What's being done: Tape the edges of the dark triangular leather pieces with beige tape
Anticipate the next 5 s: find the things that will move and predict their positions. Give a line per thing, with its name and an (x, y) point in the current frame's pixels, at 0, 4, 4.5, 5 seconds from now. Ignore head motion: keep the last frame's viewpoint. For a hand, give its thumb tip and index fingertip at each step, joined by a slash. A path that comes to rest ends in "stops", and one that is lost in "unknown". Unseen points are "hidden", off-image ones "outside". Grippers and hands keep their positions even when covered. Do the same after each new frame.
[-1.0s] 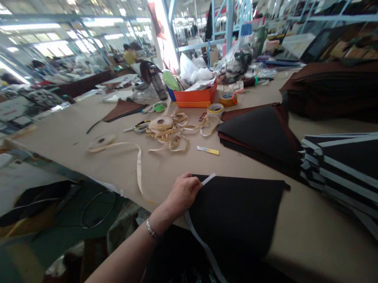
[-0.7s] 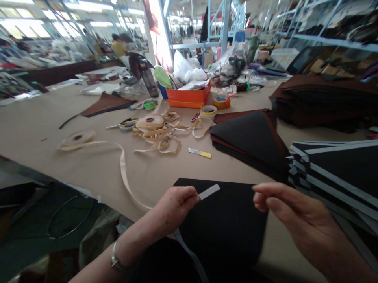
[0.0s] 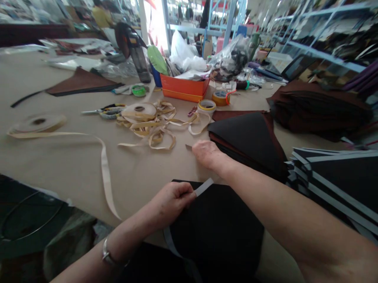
yellow-handled blade: (190, 148) hidden (215, 186) (164, 171)
beige tape strip: (200, 189) hidden (113, 175) (115, 172)

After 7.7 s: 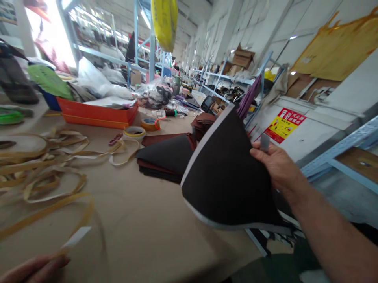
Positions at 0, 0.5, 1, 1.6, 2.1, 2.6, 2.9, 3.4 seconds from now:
black triangular leather piece: (229, 177) (249, 184) (245, 178) stops
black triangular leather piece: (168, 153) (168, 153) (167, 155) (152, 194) (161, 206) stops
yellow-handled blade: (265, 144) (234, 144) (212, 177) (170, 239) (171, 257) (191, 265) (221, 220) (224, 226)
beige tape strip: hidden hidden hidden (67, 271) outside outside (176, 244) (177, 244)
right hand: (246, 153)/(245, 150) (228, 153)/(227, 151) (171, 172)/(174, 168) (178, 218)/(167, 219) (151, 278)/(149, 276) outside (212, 232)/(213, 236) (219, 235)/(220, 241)

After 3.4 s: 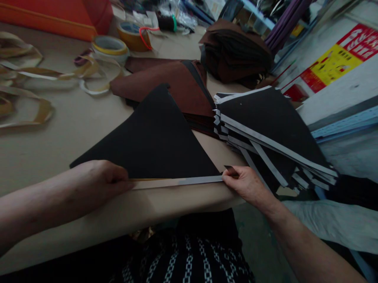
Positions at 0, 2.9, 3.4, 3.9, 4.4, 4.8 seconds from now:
yellow-handled blade: (231, 171) (201, 174) (199, 176) (206, 179) stops
beige tape strip: (176, 182) (146, 185) (181, 186) (186, 183) (192, 180) (194, 179)
left hand: (132, 183)/(116, 198) (115, 191)/(116, 194) (163, 189)/(164, 192) (174, 194)/(173, 198) (187, 185)/(189, 185) (188, 184)/(191, 185)
right hand: (224, 178)/(225, 184) (195, 182)/(194, 177) (194, 182)/(190, 174) (197, 180)/(198, 185) stops

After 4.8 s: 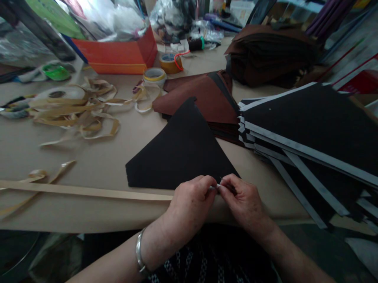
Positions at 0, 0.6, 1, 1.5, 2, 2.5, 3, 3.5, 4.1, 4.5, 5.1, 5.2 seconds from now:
yellow-handled blade: (230, 189) (230, 189) (229, 189) (229, 189) (230, 189) (240, 180) (233, 196) (232, 203) (232, 191) (233, 192) stops
beige tape strip: (216, 186) (217, 186) (217, 186) (216, 187) (217, 187) (220, 187) (218, 191) (217, 191) (217, 194) (219, 194) stops
left hand: (210, 190)/(214, 192) (210, 187)/(212, 192) (210, 187)/(210, 191) (210, 187)/(210, 191) (210, 187)/(210, 192) (207, 188)/(207, 196) (211, 198)/(209, 204) (212, 201)/(211, 206) (208, 202)/(211, 207) (212, 204)/(212, 213) (209, 203)/(207, 216) (209, 203)/(207, 216)
right hand: (220, 187)/(222, 192) (221, 188)/(222, 193) (220, 187)/(222, 194) (221, 188)/(222, 193) (221, 188)/(222, 193) (230, 188)/(229, 183) (220, 198)/(216, 202) (221, 190)/(223, 202) (217, 194)/(223, 205) (219, 197)/(221, 205) (218, 200)/(218, 207) (218, 200)/(219, 208)

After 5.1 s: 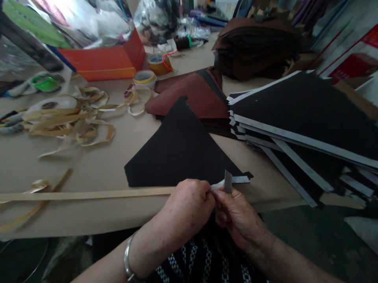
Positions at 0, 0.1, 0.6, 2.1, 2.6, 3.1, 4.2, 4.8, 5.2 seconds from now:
yellow-handled blade: (227, 183) (227, 183) (229, 183) (231, 178) (235, 171) (241, 159) (239, 161) stops
beige tape strip: (216, 186) (216, 186) (209, 189) (168, 188) (162, 191) (165, 191) (172, 194) (173, 211) (175, 214)
left hand: (206, 194)/(205, 206) (206, 194)/(205, 206) (197, 193)/(200, 201) (135, 179)/(136, 186) (107, 193)/(114, 197) (115, 198)/(121, 192) (131, 198)/(150, 186) (146, 229)/(144, 236) (152, 216)/(141, 231)
right hand: (213, 189)/(214, 197) (213, 190)/(215, 197) (214, 191)/(220, 197) (226, 181)/(222, 183) (227, 178)/(225, 176) (229, 169)/(231, 167) (227, 171)/(230, 170) (223, 170)/(229, 168) (223, 170)/(228, 166)

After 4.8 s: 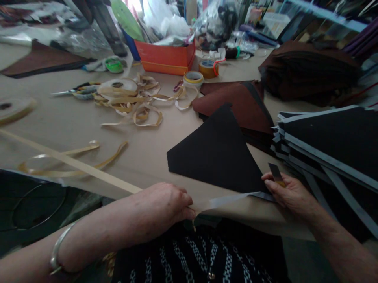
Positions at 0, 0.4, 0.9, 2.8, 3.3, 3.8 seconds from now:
yellow-handled blade: (277, 175) (277, 174) (279, 174) hidden (181, 166) (195, 190)
beige tape strip: (210, 204) (213, 207) (223, 204) (147, 165) (136, 158) (151, 161)
left hand: (192, 212)/(184, 218) (201, 202)/(188, 212) (210, 208)/(210, 211) (105, 151)/(98, 155) unknown

